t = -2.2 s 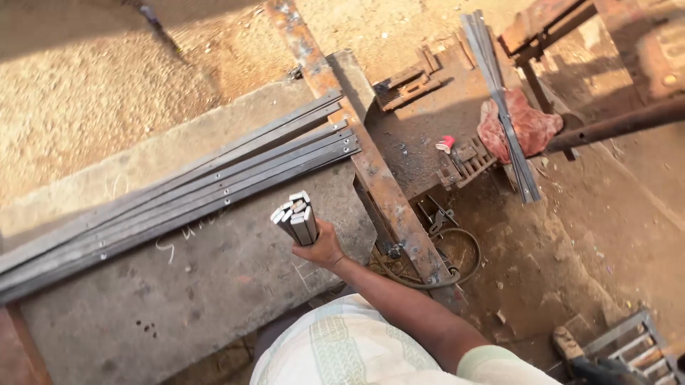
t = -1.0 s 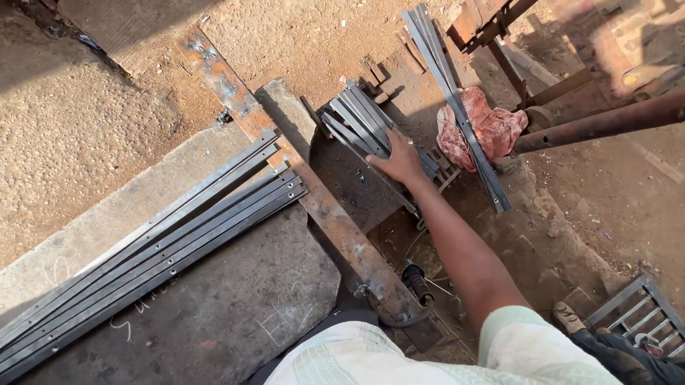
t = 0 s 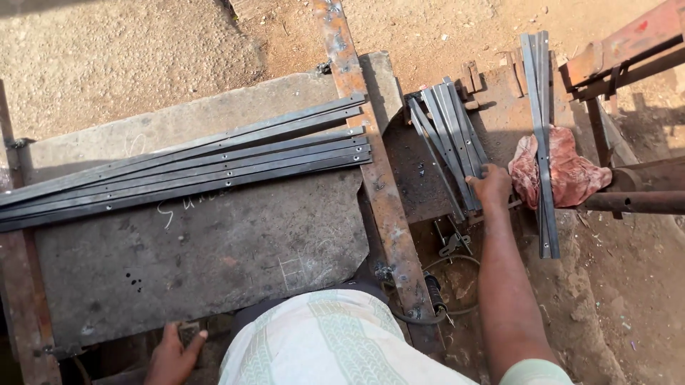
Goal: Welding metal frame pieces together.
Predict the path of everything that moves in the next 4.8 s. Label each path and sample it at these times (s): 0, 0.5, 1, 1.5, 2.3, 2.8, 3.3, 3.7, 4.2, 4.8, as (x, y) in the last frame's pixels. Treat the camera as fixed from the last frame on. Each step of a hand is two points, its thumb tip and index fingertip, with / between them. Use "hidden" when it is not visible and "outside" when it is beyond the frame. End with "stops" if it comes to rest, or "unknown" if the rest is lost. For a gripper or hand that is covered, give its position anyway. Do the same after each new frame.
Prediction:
short flat steel bar: hidden (450, 168) (389, 225) (381, 230) (379, 183) (383, 205) (392, 203) (383, 198) (381, 191) (386, 188)
metal try square: (189, 333) (233, 248) (229, 261) stops
long drilled steel bar: (187, 191) (187, 191) (181, 199) (179, 197) (183, 176) (176, 176) (192, 180) (191, 179) (191, 178) (196, 174)
long drilled steel bar: (187, 182) (187, 182) (187, 182) (187, 182) (187, 164) (182, 158) stops
bunch of long steel bars: (182, 164) (182, 164) (182, 164) (182, 164) (183, 156) (179, 145) stops
left hand: (203, 327)/(181, 327) (232, 241)/(218, 232) (200, 201)/(196, 191) (198, 199)/(195, 189) (204, 177)/(199, 170) (203, 171)/(204, 166) (203, 180)/(204, 173) (210, 181)/(207, 179) stops
right hand: (468, 179)/(486, 167) (448, 207)/(461, 200) (389, 267)/(402, 266) (380, 269)/(393, 267) (384, 215)/(396, 212) (388, 239)/(398, 236) (395, 242)/(402, 239) (390, 237)/(397, 228) (388, 231)/(395, 223) (391, 227)/(399, 222)

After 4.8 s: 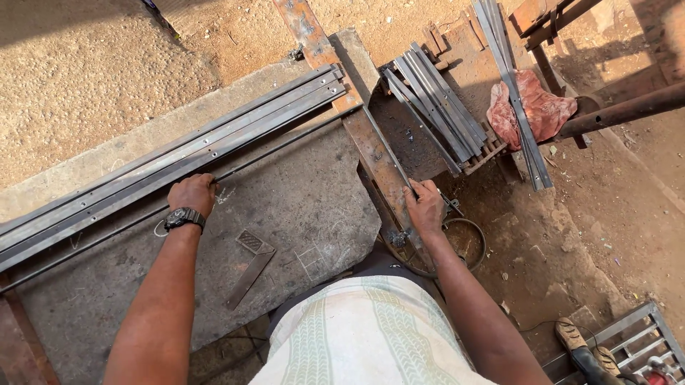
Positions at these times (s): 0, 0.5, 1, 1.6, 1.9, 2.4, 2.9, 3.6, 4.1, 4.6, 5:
metal try square: (255, 262) (255, 262) (252, 261) (318, 188) (368, 145) (379, 141) stops
left hand: (216, 183)/(210, 184) (218, 191)/(208, 177) (235, 246)/(247, 224) (305, 176)/(298, 169) (344, 140)/(347, 135) (354, 134)/(356, 128) (350, 127)/(353, 121) (354, 128)/(368, 102) stops

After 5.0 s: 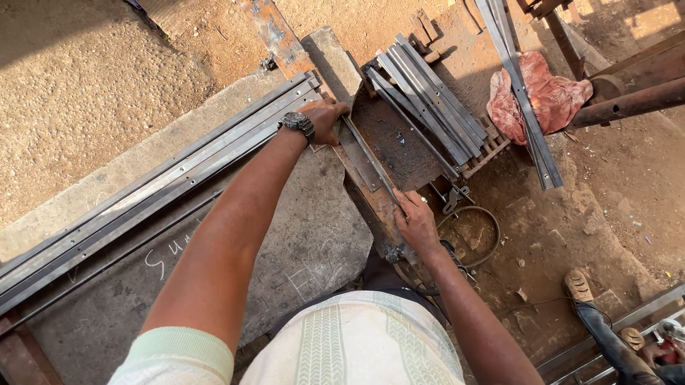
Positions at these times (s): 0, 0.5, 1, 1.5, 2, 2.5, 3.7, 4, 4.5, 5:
short flat steel bar: (376, 166) (374, 167) (374, 166) (371, 165) (371, 165) (373, 164) (375, 166) (376, 166) (375, 164) (379, 181)
left hand: (336, 145)/(347, 110) (337, 148)/(342, 104) (334, 147)/(346, 112) (334, 146)/(345, 110) (333, 143)/(330, 99) (353, 142)/(330, 113) (363, 149)/(325, 115) (359, 150)/(321, 115) stops
right hand: (396, 208)/(395, 189) (396, 208)/(395, 188) (394, 209)/(392, 187) (393, 208)/(391, 188) (394, 208)/(392, 188) (395, 208)/(393, 189) (394, 209)/(394, 190) (398, 221)/(397, 202) (395, 224)/(396, 201) (444, 238)/(466, 228)

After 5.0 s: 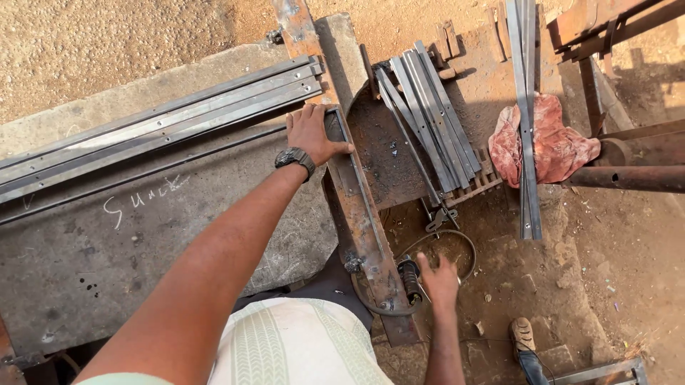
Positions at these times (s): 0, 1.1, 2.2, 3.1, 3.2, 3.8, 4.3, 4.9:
welding electrode holder: (410, 281) hidden (468, 195) (467, 215) (458, 233) (416, 232) stops

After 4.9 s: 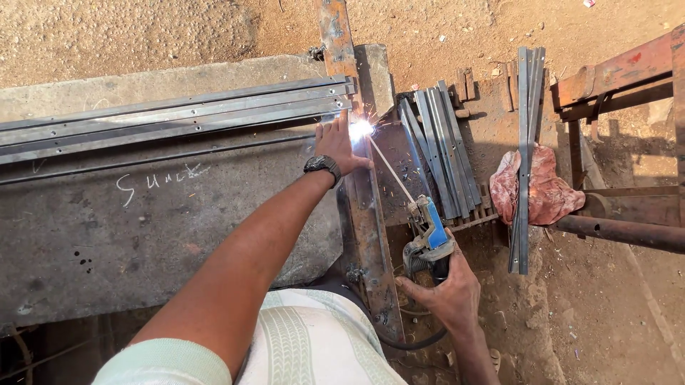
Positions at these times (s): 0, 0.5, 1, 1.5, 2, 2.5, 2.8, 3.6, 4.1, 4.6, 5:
metal try square: (360, 179) (360, 180) (360, 178) (362, 172) (358, 167) (356, 167) (359, 167) (363, 166) (363, 164) (347, 170) (291, 196)
welding electrode holder: (431, 240) (431, 239) (499, 267) (495, 350) (418, 304) (403, 305) hidden hidden hidden hidden hidden
left hand: (374, 170)/(342, 109) (373, 162)/(342, 110) (374, 165)/(343, 106) (377, 163)/(347, 103) (377, 160)/(348, 100) (373, 160)/(344, 100) (361, 154)/(344, 108) (337, 147)/(352, 132) (337, 145)/(352, 132) (321, 157)/(321, 157) (218, 146)/(214, 133)
right hand: (399, 282)/(448, 232) (397, 281)/(448, 231) (445, 276)/(487, 256) (519, 337)/(502, 339) (419, 295)/(417, 297) (416, 277)/(423, 279) (378, 246)/(387, 235) (381, 248)/(387, 237) (380, 247)/(387, 236) (382, 248)/(390, 235) (384, 265)/(403, 248)

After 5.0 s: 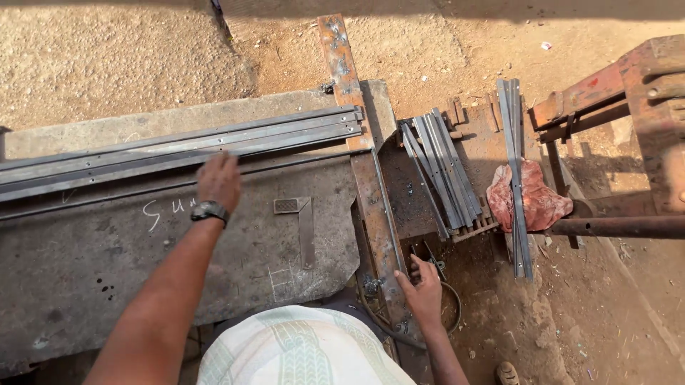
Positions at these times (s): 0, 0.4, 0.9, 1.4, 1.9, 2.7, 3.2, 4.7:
metal try square: (302, 222) (302, 222) (304, 214) (289, 200) stops
long drilled steel bar: (175, 166) (177, 155) (171, 155) (156, 174) (163, 179) (170, 174) (176, 177) (165, 173)
left hand: (236, 172)/(232, 161) (152, 170)/(149, 156) (140, 169)/(145, 162) (124, 193)/(127, 183) (136, 187)/(138, 182) (142, 183)/(132, 180) (147, 189)/(142, 183) (246, 175)/(233, 149)
right hand: (397, 274)/(412, 257) (418, 324)/(438, 318) (287, 242)/(307, 223) (266, 148)/(272, 148) (275, 154)/(272, 157) (277, 151)/(278, 152) (278, 152)/(279, 154) (419, 198)/(431, 187)

